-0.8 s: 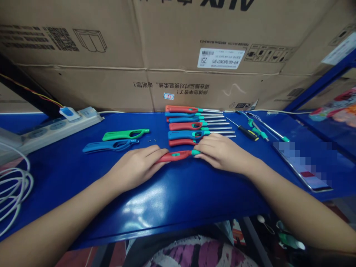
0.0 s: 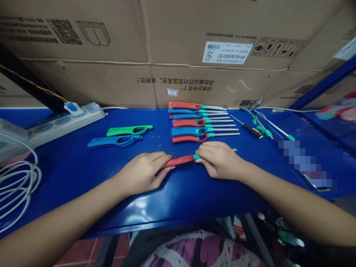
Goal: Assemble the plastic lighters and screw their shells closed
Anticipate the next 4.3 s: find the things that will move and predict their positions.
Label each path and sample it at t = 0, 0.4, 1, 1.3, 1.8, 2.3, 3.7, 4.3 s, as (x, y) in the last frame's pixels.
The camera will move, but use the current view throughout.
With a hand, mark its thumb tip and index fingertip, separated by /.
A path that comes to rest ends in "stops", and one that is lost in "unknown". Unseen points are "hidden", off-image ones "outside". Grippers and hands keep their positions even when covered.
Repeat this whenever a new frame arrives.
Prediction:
red utility lighter: (182, 160) (187, 159) (192, 159) (192, 161) (189, 166) (192, 164) stops
black and yellow screwdriver: (251, 131) (251, 131) (247, 126) (262, 107) (177, 141) (193, 126) (203, 131) (200, 132)
left hand: (172, 166)/(172, 163) (175, 167)/(179, 154) (172, 167)/(178, 157) (172, 169)/(178, 159) (177, 177)/(184, 164) (175, 163)/(181, 155) (170, 153)/(171, 152) (171, 154)/(171, 154)
right hand: (197, 158)/(198, 160) (204, 158)/(209, 157) (246, 130)/(249, 125) (253, 110)/(253, 107) (180, 138)/(176, 142) (211, 116)/(203, 122) (215, 122)/(209, 128) (212, 122)/(207, 129)

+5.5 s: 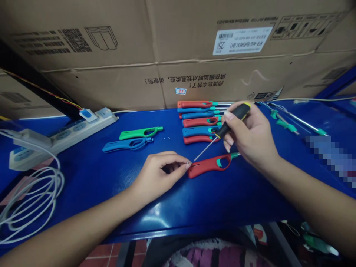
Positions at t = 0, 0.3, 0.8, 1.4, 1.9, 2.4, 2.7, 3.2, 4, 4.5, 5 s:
red utility lighter: (212, 165) (212, 165) (212, 165) (212, 164) (211, 165) (207, 166) (206, 167) (204, 168) (204, 168) (209, 166) (209, 167)
black and yellow screwdriver: (228, 125) (229, 131) (227, 132) (226, 132) (219, 130) (203, 134) (201, 137) (199, 141) (194, 146) (201, 143) (199, 148)
tiny screw: (191, 164) (192, 166) (192, 168) (193, 168) (195, 171) hidden hidden hidden hidden hidden hidden
left hand: (190, 165)/(192, 167) (192, 168)/(194, 171) (192, 170)/(194, 172) (192, 171)/(194, 173) (196, 174)/(197, 175) (196, 182)/(198, 163) (194, 181)/(200, 167) (194, 180)/(200, 168) (195, 179)/(196, 171) stops
right hand: (223, 114)/(229, 113) (223, 123)/(231, 120) (220, 125)/(230, 122) (217, 133)/(229, 125) (209, 144)/(216, 108) (194, 147)/(195, 115) (191, 150)/(191, 117) (195, 158)/(190, 117) (193, 164)/(185, 127) (197, 153)/(191, 121) (209, 147)/(190, 124)

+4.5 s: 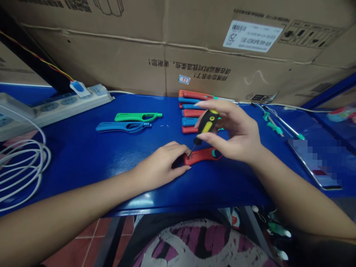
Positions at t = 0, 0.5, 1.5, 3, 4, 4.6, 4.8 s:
black and yellow screwdriver: (204, 128) (204, 131) (206, 134) (204, 130) (204, 130) (204, 132) (209, 135)
right hand: (199, 138)/(198, 106) (214, 131)/(199, 107) (212, 134)/(198, 115) (211, 135)/(197, 110) (214, 133)/(199, 110) (213, 131)/(196, 111) (208, 139)/(198, 116)

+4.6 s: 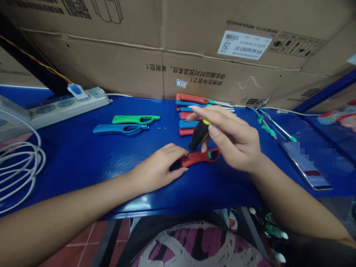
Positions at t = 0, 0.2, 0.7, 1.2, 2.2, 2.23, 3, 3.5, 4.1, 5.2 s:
red utility lighter: (201, 156) (201, 157) (200, 156) (201, 156) (209, 156) (209, 156) (209, 105) (208, 103) (204, 107) (204, 107)
black and yellow screwdriver: (199, 135) (204, 138) (200, 140) (199, 140) (286, 100) (289, 95) (254, 121) hidden hidden (253, 125)
green lighter shell half: (135, 119) (135, 119) (135, 119) (135, 119) (135, 119) (135, 119) (135, 119) (135, 119) (135, 119) (157, 105)
left hand: (187, 169)/(191, 161) (188, 169)/(191, 160) (187, 169)/(190, 160) (189, 168)/(190, 162) (185, 167)/(194, 154) (186, 167)/(193, 153) (193, 108)/(191, 106) (193, 107)/(193, 105) (184, 97)/(183, 92) (144, 115)/(147, 108)
right hand: (208, 134)/(191, 115) (203, 142)/(193, 120) (208, 141)/(190, 125) (203, 144)/(184, 126) (260, 98)/(266, 99) (266, 94)/(270, 95) (250, 128)/(251, 126) (240, 127)/(234, 109) (228, 126)/(223, 127) (225, 126)/(216, 119)

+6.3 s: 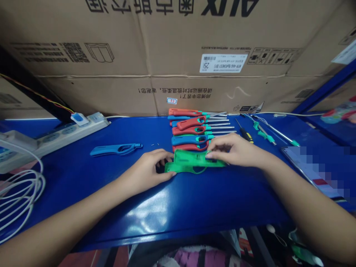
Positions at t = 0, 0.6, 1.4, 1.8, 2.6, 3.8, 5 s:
green lighter shell half: (196, 157) (174, 160) stops
green lighter shell half: (188, 168) (197, 181) (192, 181) (180, 178) stops
metal nozzle tube with wires: (271, 130) (268, 124) (266, 120) (255, 109) (199, 153) (205, 167) (206, 169)
left hand: (176, 173)/(178, 161) (185, 187)/(189, 174) (179, 190)/(178, 179) (165, 184)/(165, 179) (176, 159)/(181, 157) (177, 169)/(181, 166) (175, 174)/(179, 173)
right hand: (205, 159)/(209, 159) (217, 138)/(218, 140) (263, 128)/(264, 126) (248, 112)/(247, 112) (204, 159)/(199, 154) (203, 173)/(207, 174) (203, 177)/(210, 175)

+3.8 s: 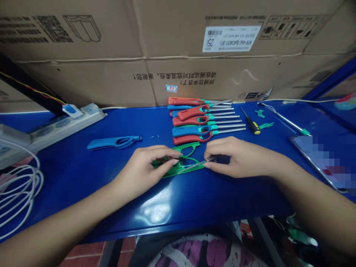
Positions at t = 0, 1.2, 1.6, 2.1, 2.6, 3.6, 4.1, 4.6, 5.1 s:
metal nozzle tube with wires: (210, 159) (211, 162) (209, 163) (210, 160) (215, 162) (210, 161) (201, 166) (207, 160) (201, 163)
left hand: (179, 162)/(183, 159) (177, 167)/(181, 166) (174, 168)/(181, 163) (174, 179)/(180, 167) (170, 177)/(185, 165) (174, 173)/(186, 163) (175, 173)/(188, 165) (172, 175)/(187, 170) (169, 179)/(187, 171)
right hand: (207, 165)/(211, 166) (206, 169)/(214, 167) (204, 169)/(211, 168) (204, 167)/(212, 166) (214, 167)/(213, 166) (205, 164)/(216, 164) (198, 171)/(194, 168) (199, 165)/(200, 164) (197, 167)/(196, 169)

